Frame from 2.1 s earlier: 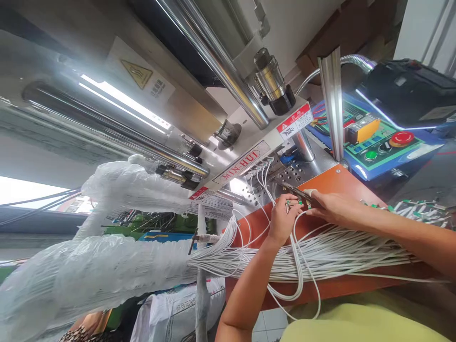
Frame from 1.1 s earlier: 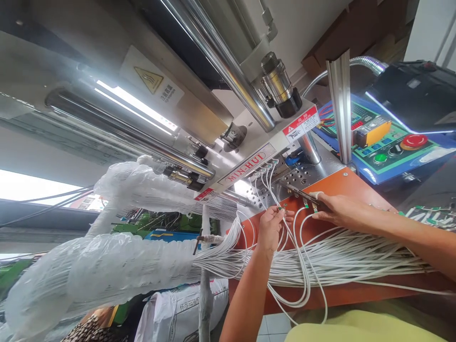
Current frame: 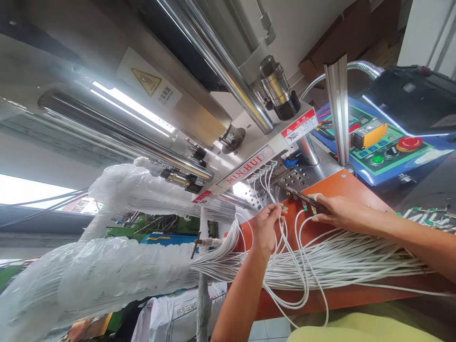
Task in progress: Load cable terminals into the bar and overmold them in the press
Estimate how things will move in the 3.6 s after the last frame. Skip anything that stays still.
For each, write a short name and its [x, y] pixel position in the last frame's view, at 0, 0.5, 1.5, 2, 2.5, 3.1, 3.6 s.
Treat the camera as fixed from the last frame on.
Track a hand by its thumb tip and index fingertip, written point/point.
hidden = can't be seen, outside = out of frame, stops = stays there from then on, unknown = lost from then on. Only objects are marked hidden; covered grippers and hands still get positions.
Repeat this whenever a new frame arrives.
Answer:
metal terminal holder bar: [306, 199] [306, 198] [307, 198] [306, 198] [305, 199] [306, 198] [315, 204]
left hand: [282, 207]/[281, 208] [291, 209]/[294, 207] [290, 210]/[285, 200] [281, 210]/[280, 207] [288, 204]/[291, 204] [287, 200]/[291, 202] [299, 203]/[300, 188]
right hand: [315, 216]/[318, 210] [315, 216]/[317, 210] [316, 215]/[314, 206] [315, 216]/[318, 210] [314, 216]/[314, 207] [314, 215]/[309, 204] unknown

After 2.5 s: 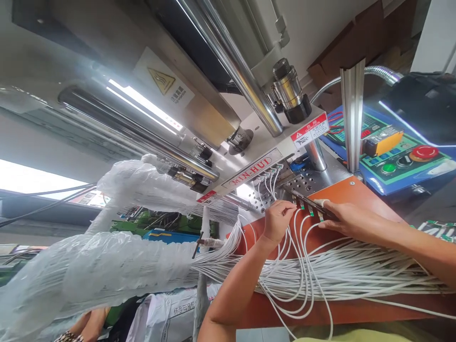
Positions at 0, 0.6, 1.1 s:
metal terminal holder bar: [311, 204] [313, 203] [322, 209]
left hand: [294, 208]/[297, 209] [292, 205]/[297, 206] [305, 208]/[307, 193]

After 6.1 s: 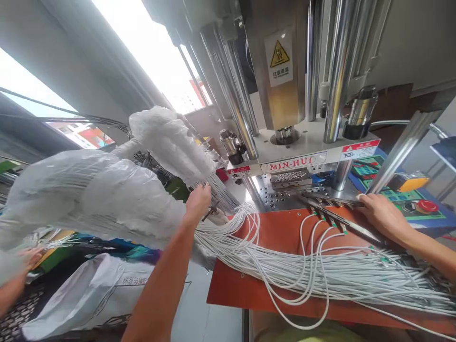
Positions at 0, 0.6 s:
metal terminal holder bar: [342, 221] [326, 214]
metal terminal holder bar: [335, 201] [345, 202]
right hand: [355, 203]/[357, 206] [346, 229]/[340, 214]

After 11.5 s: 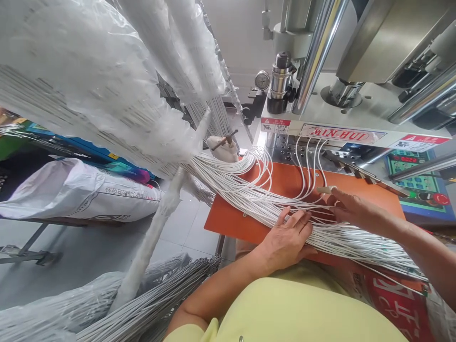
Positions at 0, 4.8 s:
left hand: [317, 249]/[311, 227] [373, 206]/[350, 207]
right hand: [333, 205]/[318, 192] [383, 196]/[371, 174]

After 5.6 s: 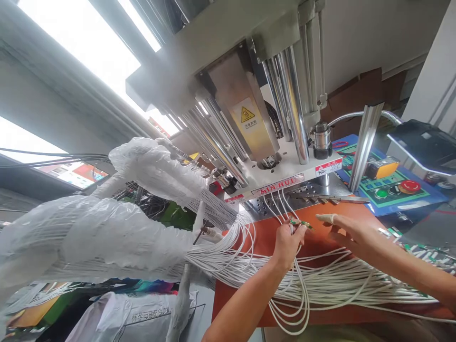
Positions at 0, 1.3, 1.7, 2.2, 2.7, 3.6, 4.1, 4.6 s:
metal terminal holder bar: [329, 199] [317, 213] stops
bunch of white cables with green terminals: [299, 269] [304, 276] [305, 275] [304, 275] [304, 273] [302, 243] [296, 241] [300, 257]
left hand: [308, 224]/[304, 231] [322, 236]/[326, 236] [321, 235]/[325, 235] [322, 235]/[326, 237] [321, 231]/[323, 234] [307, 208]/[307, 213] [302, 204]/[299, 210] [310, 222]/[313, 224]
right hand: [330, 232]/[320, 222] [330, 227]/[325, 222] [330, 228]/[323, 222] [331, 229]/[323, 224] [328, 228]/[322, 223] [322, 227]/[319, 221] stops

